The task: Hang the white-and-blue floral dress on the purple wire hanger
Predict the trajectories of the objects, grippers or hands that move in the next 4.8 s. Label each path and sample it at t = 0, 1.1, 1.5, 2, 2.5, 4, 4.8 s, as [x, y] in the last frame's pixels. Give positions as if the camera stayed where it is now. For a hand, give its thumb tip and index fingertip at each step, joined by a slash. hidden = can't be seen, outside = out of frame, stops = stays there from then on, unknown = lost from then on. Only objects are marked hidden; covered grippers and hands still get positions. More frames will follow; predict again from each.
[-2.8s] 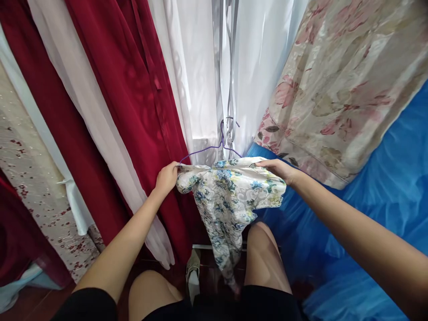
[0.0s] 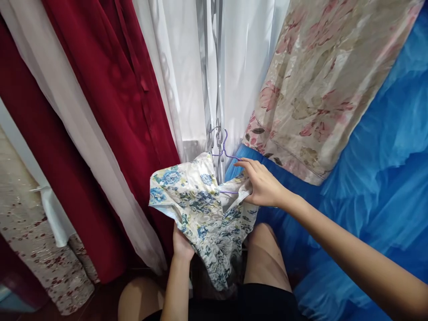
white-and-blue floral dress: [209, 218] [210, 211] [210, 221] [209, 213] [213, 213] [220, 204] [222, 204]
purple wire hanger: [221, 164] [224, 150] [220, 161] stops
left hand: [196, 214]/[206, 208] [194, 222]/[191, 213] [189, 228]/[185, 221] [193, 236]/[189, 226] [199, 245]/[201, 235] [240, 238]/[242, 244] [214, 158]/[217, 159]
right hand: [245, 194]/[235, 166] [238, 174]/[242, 144] [243, 187]/[235, 166] [230, 206]/[232, 219] [219, 221]/[222, 232] [226, 173]/[232, 184] [225, 179]/[229, 185]

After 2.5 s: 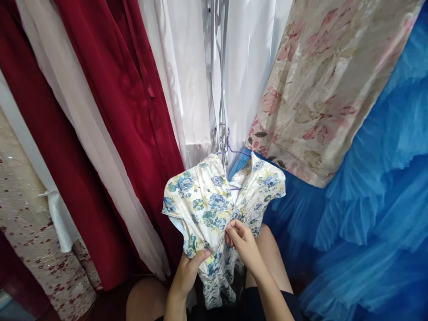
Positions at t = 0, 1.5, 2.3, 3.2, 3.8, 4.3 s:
white-and-blue floral dress: [219, 216] [226, 207] [230, 206] [242, 244] [250, 264] [244, 273]
left hand: [206, 248]/[207, 238] [246, 240]/[249, 247] [222, 161]/[225, 161] [222, 221]/[224, 222] [239, 250]/[245, 249] [195, 270]/[192, 262]
right hand: [226, 223]/[229, 234] [232, 175]/[238, 187] [232, 181]/[236, 188] [264, 226]/[259, 227] [255, 275]/[238, 256] [275, 263]/[287, 275]

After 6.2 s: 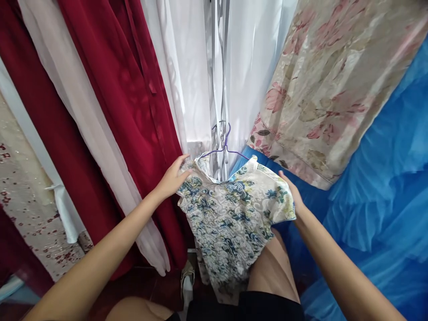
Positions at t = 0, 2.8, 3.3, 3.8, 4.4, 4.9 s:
white-and-blue floral dress: [231, 218] [204, 221] [205, 230] [222, 211] [216, 210] [220, 213]
right hand: [286, 171]/[272, 183] [225, 228]/[225, 232] [227, 229]/[232, 244] [239, 235]/[240, 244] [226, 163]/[230, 171] [226, 173]/[228, 179]

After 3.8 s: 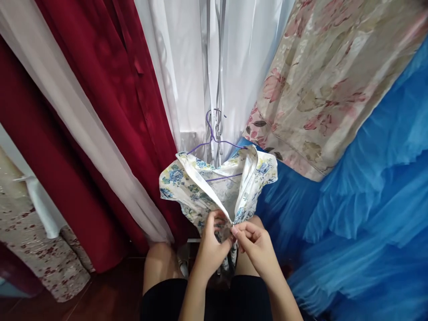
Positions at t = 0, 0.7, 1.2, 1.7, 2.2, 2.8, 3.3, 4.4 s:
white-and-blue floral dress: [215, 203] [209, 203] [213, 206] [205, 204] [220, 238] [238, 252] [251, 233] [215, 198]
left hand: [231, 230]/[226, 218] [233, 242]/[228, 244] [217, 155]/[221, 158] [142, 170]/[143, 176] [186, 207]/[191, 205] [222, 236]/[228, 233] [196, 256]/[194, 252] [164, 158]/[169, 149]
right hand: [233, 228]/[233, 236] [220, 153]/[224, 162] [220, 164]/[222, 170] [206, 198]/[212, 206] [244, 212]/[246, 226] [233, 248]/[227, 239] unknown

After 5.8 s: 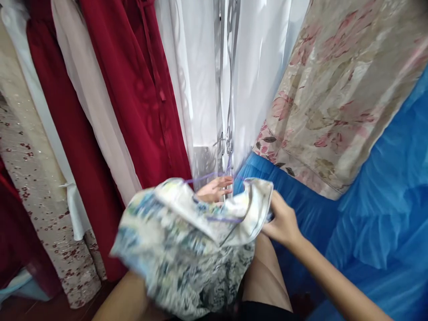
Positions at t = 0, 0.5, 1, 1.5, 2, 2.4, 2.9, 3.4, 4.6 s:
white-and-blue floral dress: [194, 245] [221, 218] [222, 220] [225, 226] [231, 216] [227, 214] [225, 216] [230, 222] [247, 252]
purple wire hanger: [224, 192] [229, 170] stops
right hand: [252, 216]/[254, 192] [264, 193]/[260, 164] [234, 240]/[236, 253] [248, 236]/[250, 256] [241, 240]/[242, 256] [243, 216]/[242, 227] [239, 172]/[235, 177] [238, 182]/[235, 191] [259, 238]/[253, 237]

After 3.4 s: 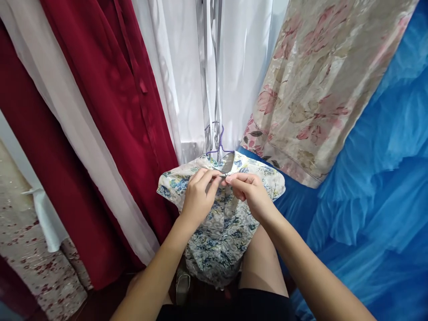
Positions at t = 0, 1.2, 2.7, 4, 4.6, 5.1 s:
white-and-blue floral dress: [221, 218] [238, 245] [259, 283] [255, 239] [229, 222] [215, 209]
right hand: [227, 177]/[225, 186] [249, 231]/[243, 230] [272, 256]/[262, 241] unknown

